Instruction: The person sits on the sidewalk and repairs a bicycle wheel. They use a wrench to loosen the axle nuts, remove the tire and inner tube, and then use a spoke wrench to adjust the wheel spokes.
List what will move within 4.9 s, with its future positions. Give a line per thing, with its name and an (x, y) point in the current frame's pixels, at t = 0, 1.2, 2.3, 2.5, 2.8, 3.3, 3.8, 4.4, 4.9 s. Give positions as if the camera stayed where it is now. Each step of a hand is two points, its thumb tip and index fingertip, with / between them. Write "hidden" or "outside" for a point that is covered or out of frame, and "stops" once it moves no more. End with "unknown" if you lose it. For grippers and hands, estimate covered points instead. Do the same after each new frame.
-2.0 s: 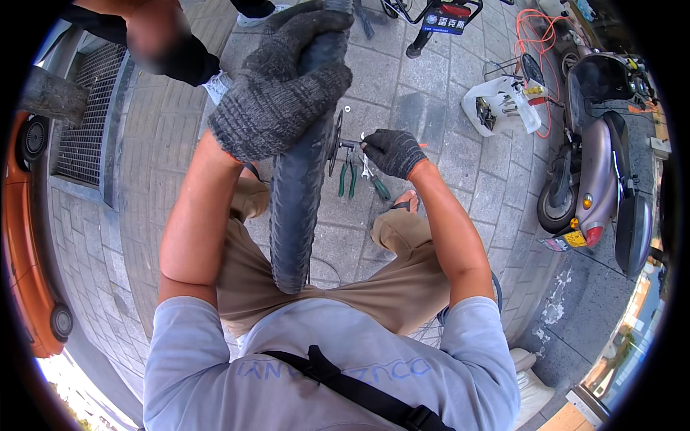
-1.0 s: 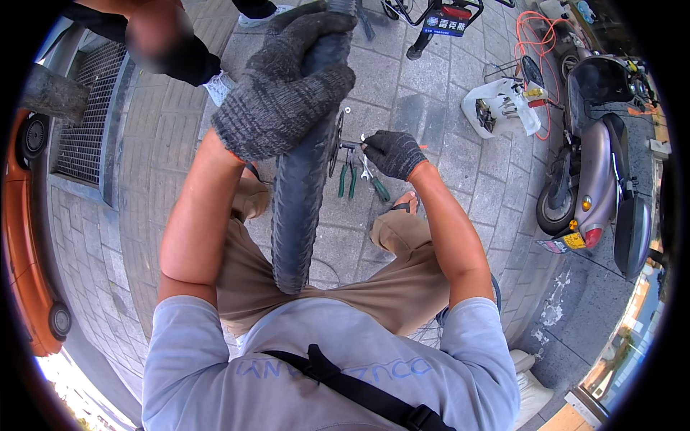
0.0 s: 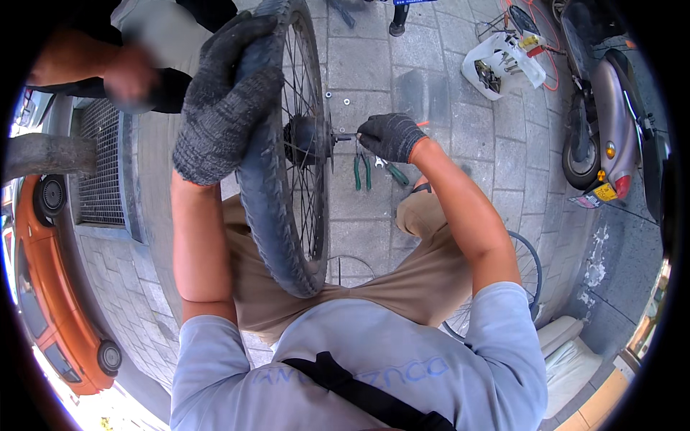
bicycle wheel with black knobby tire: (293, 142) (278, 157) (286, 155) (287, 159) (286, 161) (297, 142) (303, 135) stops
blue tape measure: hidden (428, 126) (441, 133) (436, 133) (429, 133) (424, 134) (453, 123) (421, 149) (415, 145)
left hand: (274, 76)/(269, 26) (277, 71)/(264, 25) (294, 60)/(279, 13) (301, 61)/(280, 13) (296, 61)/(274, 14) (255, 57)/(258, 15) (213, 49)/(215, 22) (211, 58)/(197, 41) (209, 48)/(210, 21)
right hand: (363, 138)/(367, 136) (421, 87)/(408, 87) (439, 86)/(422, 86) (429, 89)/(415, 88) (422, 88)/(407, 89) (422, 91)/(401, 90) (464, 79)/(437, 78) (427, 109)/(405, 103) (419, 108)/(402, 108)

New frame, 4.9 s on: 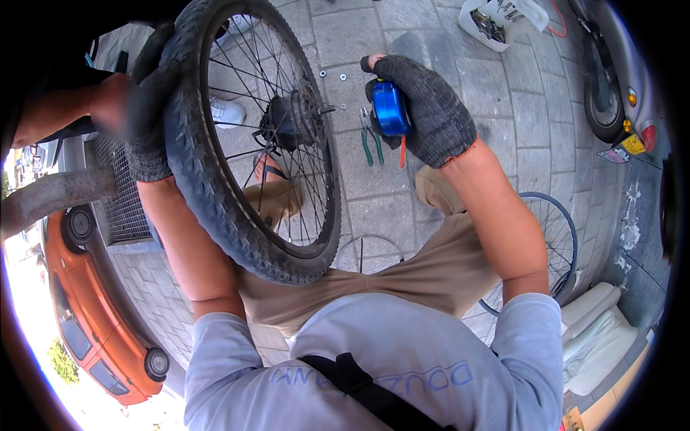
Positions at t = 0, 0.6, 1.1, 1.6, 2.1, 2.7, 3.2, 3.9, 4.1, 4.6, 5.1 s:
bicycle wheel with black knobby tire: (275, 127) (242, 157) (242, 161) (239, 160) (291, 125) (308, 123) (317, 117) (290, 137) (287, 140) (302, 159) (295, 139)
blue tape measure: (390, 109) (387, 119) (378, 121) (376, 121) (396, 93) (486, 190) (492, 86) (517, 47) (517, 47) (517, 47) hidden
left hand: (153, 70)/(154, 44) (220, 52)/(196, 12) (211, 51)/(191, 23) (210, 55)/(188, 23) (180, 67)/(184, 27) (182, 41)/(190, 11) (186, 59)/(191, 37) (183, 69)/(184, 39) (197, 49)/(179, 37) (257, 118)/(194, 73) (203, 81)/(182, 49)
right hand: (384, 64)/(370, 70) (376, 72)/(364, 80) (369, 75)/(358, 84) (367, 75)/(355, 84) (386, 82)/(384, 70) (485, 187)/(476, 184) (493, 81)/(490, 83) (491, 79)/(483, 77) (480, 81)/(470, 70) (381, 196)/(384, 173) (382, 207)/(380, 192)

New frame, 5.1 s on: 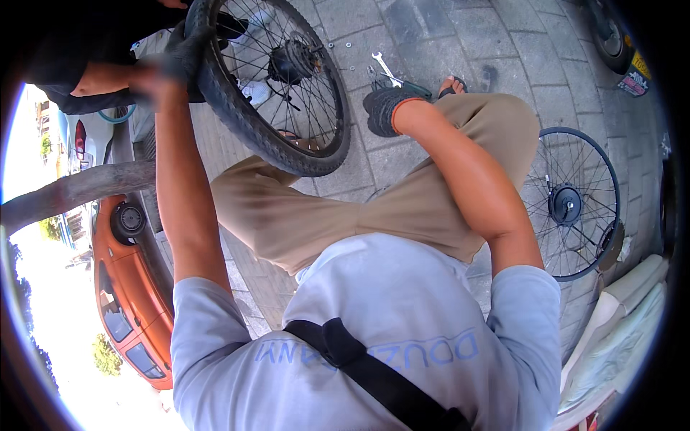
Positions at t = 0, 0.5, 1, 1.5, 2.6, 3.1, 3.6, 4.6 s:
bicycle wheel with black knobby tire: (286, 67) (280, 74) (269, 90) (290, 103) (286, 88) (302, 84) (289, 87) (284, 67)
left hand: (213, 29)/(202, 20) (204, 56)/(188, 45) (248, 56)/(206, 41) (266, 59)/(225, 42) (261, 67)/(224, 50) (263, 66)/(224, 50) (259, 68)/(217, 50) (215, 73)/(192, 72)
right hand: (377, 123)/(376, 114) (307, 150)/(304, 144) (281, 115)/(291, 126) (312, 105)/(300, 117) (335, 97)/(317, 115) (341, 84)/(335, 99) (322, 117)/(327, 125) (428, 87)/(432, 89)

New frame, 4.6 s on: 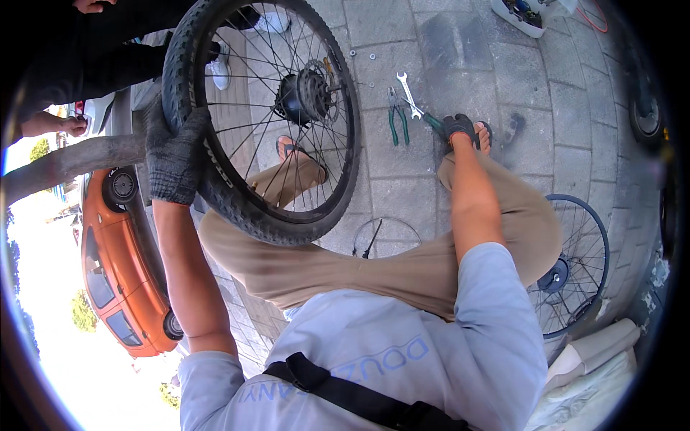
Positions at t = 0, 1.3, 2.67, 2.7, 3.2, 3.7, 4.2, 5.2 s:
bicycle wheel with black knobby tire: (289, 102) (292, 157) (267, 91) (265, 89) (275, 71) (274, 82) (283, 70) (250, 86)
white plastic tool caddy: (530, 13) (530, 13) (530, 13) (530, 13) (530, 13) outside (531, 33) (522, 86)
left hand: (202, 108)/(178, 95) (275, 169)/(234, 129) (187, 80)/(158, 75) (186, 79)/(157, 74) (169, 102)/(143, 96) (160, 108)/(134, 108) (163, 101)/(139, 99) (203, 93)/(167, 79)
right hand: (447, 119)/(451, 121) (220, 90)/(232, 92) (383, 169)/(391, 165) (391, 159)/(398, 156) (474, 70)/(487, 62) (517, 25)/(517, 11) (513, 79)/(513, 75) (510, 54)/(511, 54)

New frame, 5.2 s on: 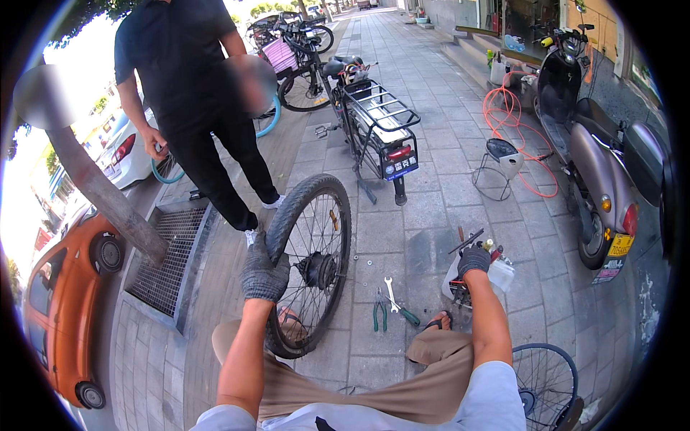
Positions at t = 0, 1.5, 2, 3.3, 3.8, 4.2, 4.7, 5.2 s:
bicycle wheel with black knobby tire: (313, 267) (305, 293) (308, 290) (304, 290) (305, 291) (304, 280) stops
thin metal hex key: hidden (313, 323) (330, 322) hidden hidden hidden hidden hidden
left hand: (284, 257)/(261, 233) (268, 264)/(257, 251) (265, 268)/(252, 256) (279, 272)/(258, 257) (282, 272)/(264, 258) (279, 274)/(263, 262) (287, 281)/(263, 264) (288, 279)/(266, 263)
right hand: (466, 259)/(468, 258) (311, 322)/(310, 323) (326, 322)/(326, 320) (314, 327)/(318, 323) stops

